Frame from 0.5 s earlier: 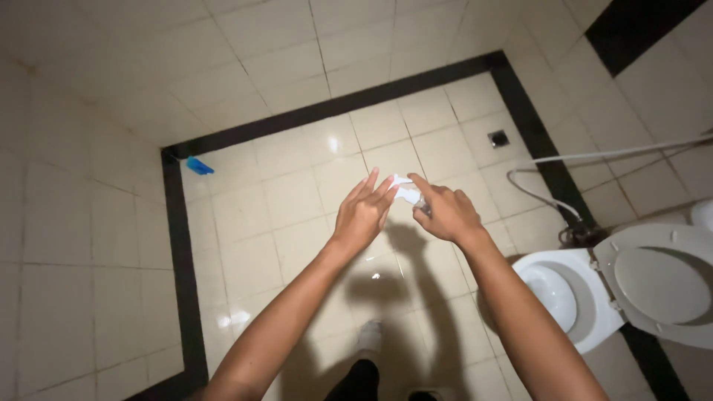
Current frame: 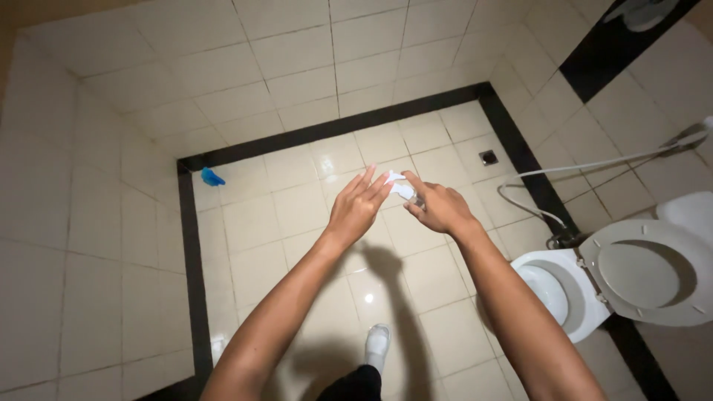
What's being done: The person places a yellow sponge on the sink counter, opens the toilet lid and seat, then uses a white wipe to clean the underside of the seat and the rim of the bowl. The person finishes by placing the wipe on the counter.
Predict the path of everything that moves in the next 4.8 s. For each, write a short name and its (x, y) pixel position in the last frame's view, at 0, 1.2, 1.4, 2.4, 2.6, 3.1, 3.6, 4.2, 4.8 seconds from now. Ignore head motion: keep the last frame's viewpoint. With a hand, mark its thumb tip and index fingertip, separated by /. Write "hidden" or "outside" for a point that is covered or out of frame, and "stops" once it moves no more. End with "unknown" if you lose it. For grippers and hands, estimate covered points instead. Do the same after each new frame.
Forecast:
crumpled white wipe: (402, 187) outside outside outside outside outside outside outside outside
left hand: (372, 197)/(389, 182) outside outside outside outside outside outside outside outside
right hand: (406, 206)/(404, 173) outside outside outside outside outside outside outside outside

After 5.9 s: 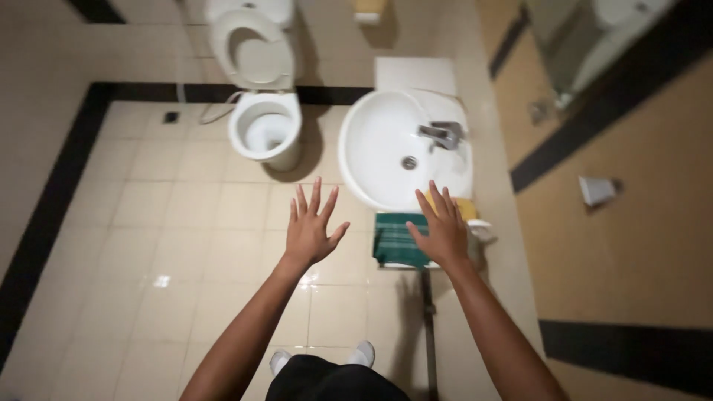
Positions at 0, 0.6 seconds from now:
left hand: (347, 226)/(337, 187) (145, 308)/(95, 292)
right hand: (410, 225)/(417, 191) (254, 230)/(237, 194)

